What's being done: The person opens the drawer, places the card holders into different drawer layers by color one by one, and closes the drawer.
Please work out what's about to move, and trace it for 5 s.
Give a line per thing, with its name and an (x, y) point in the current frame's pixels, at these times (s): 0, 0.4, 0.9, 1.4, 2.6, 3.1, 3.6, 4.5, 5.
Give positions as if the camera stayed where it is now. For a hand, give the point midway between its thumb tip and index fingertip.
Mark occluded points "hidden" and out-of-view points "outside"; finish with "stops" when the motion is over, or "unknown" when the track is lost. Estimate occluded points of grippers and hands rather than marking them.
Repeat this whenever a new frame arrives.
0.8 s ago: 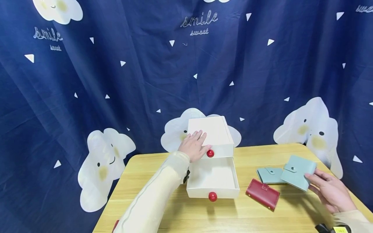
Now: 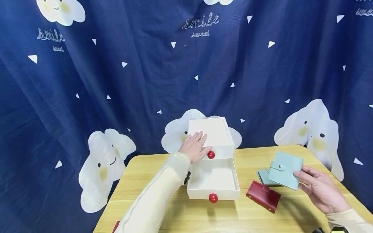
light blue card holder: (286, 170) (273, 169) (251, 170) (231, 171) (202, 176) stops
right hand: (296, 171) (282, 169) (258, 166) (238, 166) (205, 173) (200, 171) (202, 170) (205, 173) (206, 175)

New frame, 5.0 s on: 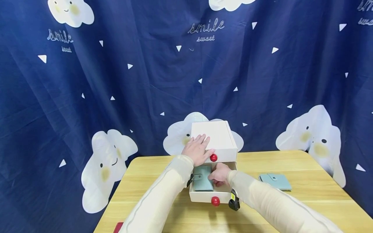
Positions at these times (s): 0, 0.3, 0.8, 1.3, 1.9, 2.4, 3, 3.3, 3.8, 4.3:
right hand: (208, 177) (209, 178) (214, 176) (228, 167) (253, 155) (277, 155) (287, 168) (289, 172) (286, 178) (281, 180)

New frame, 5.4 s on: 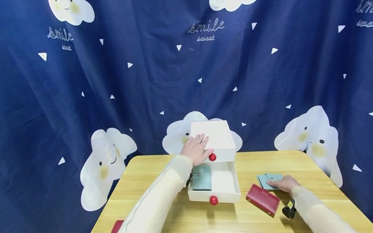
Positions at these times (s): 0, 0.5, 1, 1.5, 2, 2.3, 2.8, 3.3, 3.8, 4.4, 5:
light blue card holder: (272, 182) (271, 182) (272, 182) (273, 181) (278, 180) (280, 179) (281, 176) (279, 175) (278, 175) (279, 173) (280, 172)
right hand: (276, 183) (275, 183) (275, 183) (278, 182) (283, 176) (285, 176) (284, 172) (280, 171) (279, 175) (280, 176) (284, 173)

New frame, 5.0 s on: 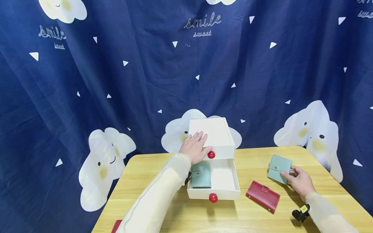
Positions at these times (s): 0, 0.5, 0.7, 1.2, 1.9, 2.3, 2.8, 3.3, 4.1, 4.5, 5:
light blue card holder: (280, 169) (277, 166) (276, 165) (270, 163) (259, 164) (253, 167) (243, 169) (237, 171) (222, 175) (220, 175) (219, 176)

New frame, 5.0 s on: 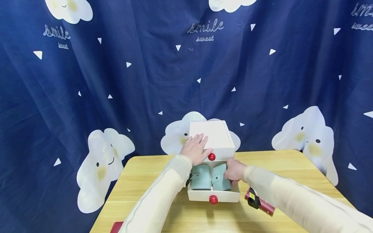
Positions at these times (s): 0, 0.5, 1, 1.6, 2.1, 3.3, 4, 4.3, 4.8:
light blue card holder: (221, 177) (220, 179) (220, 180) (231, 172) stops
right hand: (225, 176) (226, 178) (225, 179) (223, 178) (216, 180) (212, 209) (213, 213) (211, 210) (209, 205)

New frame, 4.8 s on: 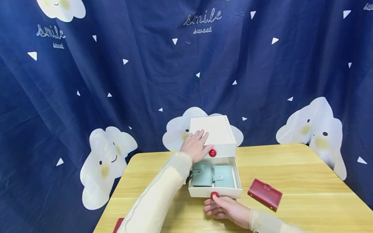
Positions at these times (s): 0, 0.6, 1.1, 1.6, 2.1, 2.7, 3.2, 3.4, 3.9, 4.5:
white drawer with red knob: (215, 180) (214, 179) (215, 178) (216, 174) (215, 171) (214, 168) stops
right hand: (209, 202) (208, 202) (209, 200) (210, 192) (209, 185) (208, 175) (208, 170) (208, 168) (208, 167) (207, 171)

